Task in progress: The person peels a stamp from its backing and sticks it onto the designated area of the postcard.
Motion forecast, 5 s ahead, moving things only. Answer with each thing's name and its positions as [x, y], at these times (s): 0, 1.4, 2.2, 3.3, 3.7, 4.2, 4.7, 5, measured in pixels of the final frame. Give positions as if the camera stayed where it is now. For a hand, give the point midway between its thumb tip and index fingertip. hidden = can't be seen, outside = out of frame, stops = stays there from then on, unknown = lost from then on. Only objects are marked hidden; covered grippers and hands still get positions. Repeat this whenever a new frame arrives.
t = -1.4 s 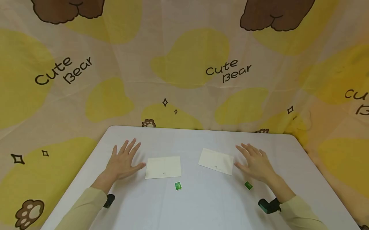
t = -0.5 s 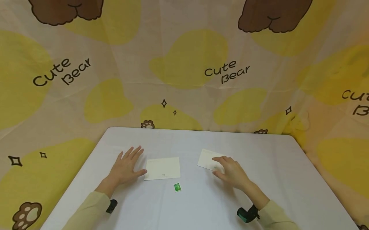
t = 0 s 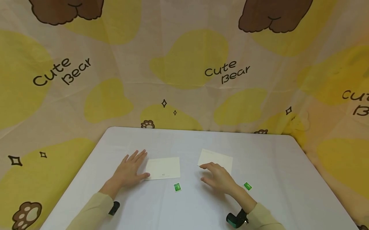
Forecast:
green postage stamp: [178, 187] [178, 187] [177, 187] [177, 186] [178, 186] [179, 185] [183, 175] [187, 171]
right hand: [199, 173] [177, 184] [175, 186] [177, 185] [178, 184] [179, 184] [183, 175] [188, 171]

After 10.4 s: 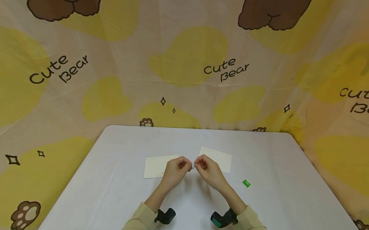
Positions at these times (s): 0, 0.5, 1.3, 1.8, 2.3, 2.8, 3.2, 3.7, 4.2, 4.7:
white stamp backing paper: hidden hidden hidden hidden [194, 167] [195, 167] [195, 166] [196, 167] [198, 168] [195, 176]
left hand: [190, 165] [189, 166] [190, 168] [190, 168] [189, 168] [187, 169] [187, 170] [185, 171] [183, 171] [182, 170]
right hand: [193, 166] [191, 166] [191, 167] [192, 167] [193, 167] [195, 166] [195, 166] [197, 166] [198, 167] [196, 175]

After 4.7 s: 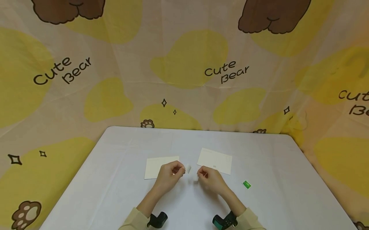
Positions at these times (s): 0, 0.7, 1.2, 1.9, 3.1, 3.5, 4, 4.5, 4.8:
right hand: [197, 176] [196, 180] [199, 179] [194, 173] [194, 174] [194, 175] [194, 172] [193, 169] [192, 169]

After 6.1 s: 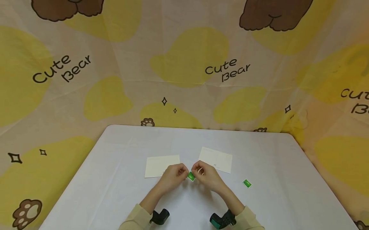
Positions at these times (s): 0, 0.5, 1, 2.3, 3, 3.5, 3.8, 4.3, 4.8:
green postage stamp: [191, 176] [191, 181] [191, 179] [191, 174] [191, 174] [191, 172] [187, 169] [183, 162] [180, 158]
left hand: [185, 174] [185, 177] [185, 175] [150, 165] [148, 167] stops
right hand: [190, 172] [189, 177] [191, 176] [193, 173] [193, 172] [192, 170] [189, 167] [184, 160] [181, 157]

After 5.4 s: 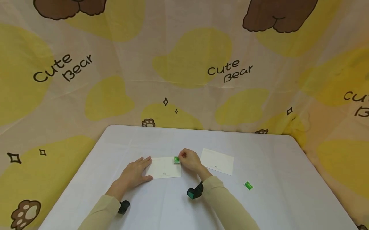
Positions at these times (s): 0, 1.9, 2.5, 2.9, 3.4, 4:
right hand: [178, 158] [177, 159] [177, 159] [177, 156] [178, 157] [173, 165]

